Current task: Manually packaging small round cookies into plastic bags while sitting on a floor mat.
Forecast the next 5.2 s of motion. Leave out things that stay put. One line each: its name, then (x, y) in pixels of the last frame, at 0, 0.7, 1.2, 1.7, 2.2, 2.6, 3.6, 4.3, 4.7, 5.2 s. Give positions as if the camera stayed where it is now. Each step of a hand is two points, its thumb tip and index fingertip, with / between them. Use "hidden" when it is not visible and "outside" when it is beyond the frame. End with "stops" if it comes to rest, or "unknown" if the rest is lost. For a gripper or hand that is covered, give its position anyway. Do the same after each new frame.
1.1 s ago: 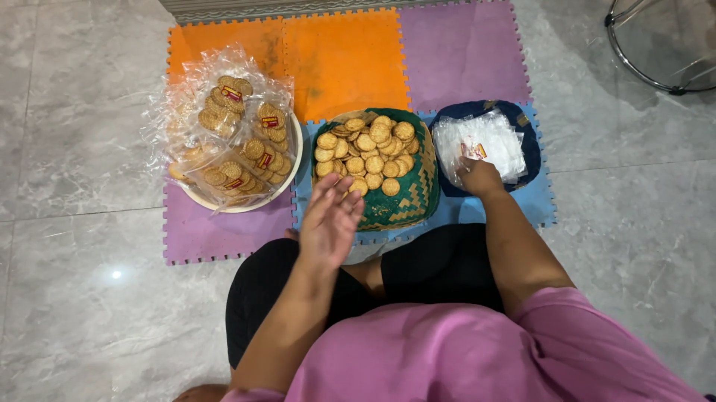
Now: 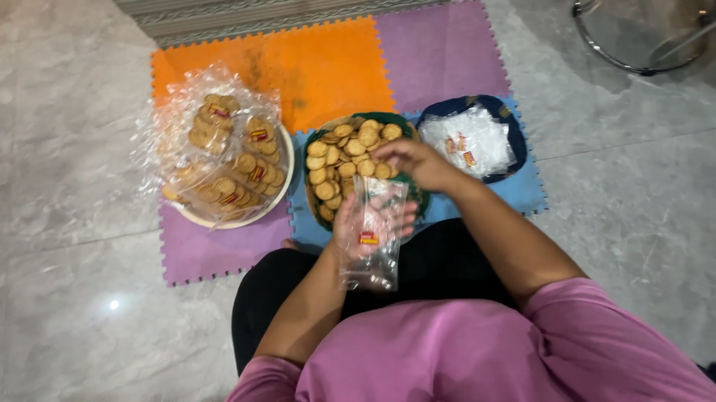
clear plastic bag with red and yellow label: (373, 234) (359, 224) (374, 230) (373, 241) (373, 241) (390, 246) (344, 231) (323, 215) (329, 211) (327, 208)
left hand: (346, 192)/(402, 194) (336, 191)/(327, 165) (325, 192)/(378, 182) (335, 196)/(383, 191) (353, 204)/(389, 191) (390, 261)/(407, 206) (346, 218)/(345, 176) (289, 193)/(315, 171) (300, 187)/(324, 169) (298, 186)/(323, 165)
right hand: (384, 203)/(377, 196) (384, 196)/(406, 177) (394, 212)/(388, 157) (379, 208)/(370, 189) (376, 223)/(384, 214) (409, 235)/(417, 229) (362, 204)/(357, 196) (361, 212)/(356, 208) (384, 202)/(381, 200) (378, 207)/(379, 203)

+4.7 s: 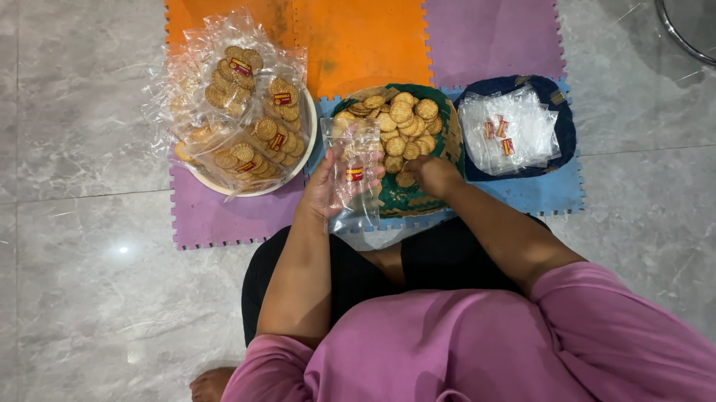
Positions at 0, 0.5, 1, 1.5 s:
clear plastic bag with red and yellow label: (355, 176) (353, 173) (354, 174) (382, 183)
small round cookie: hidden hidden (410, 168) (420, 107)
left hand: (327, 147)/(352, 130) (326, 145)/(351, 125) (326, 148)/(353, 127) (360, 163)/(391, 149)
right hand: (408, 172)/(405, 170) (402, 177)/(403, 173) (414, 167)/(415, 161) (425, 115)/(436, 97)

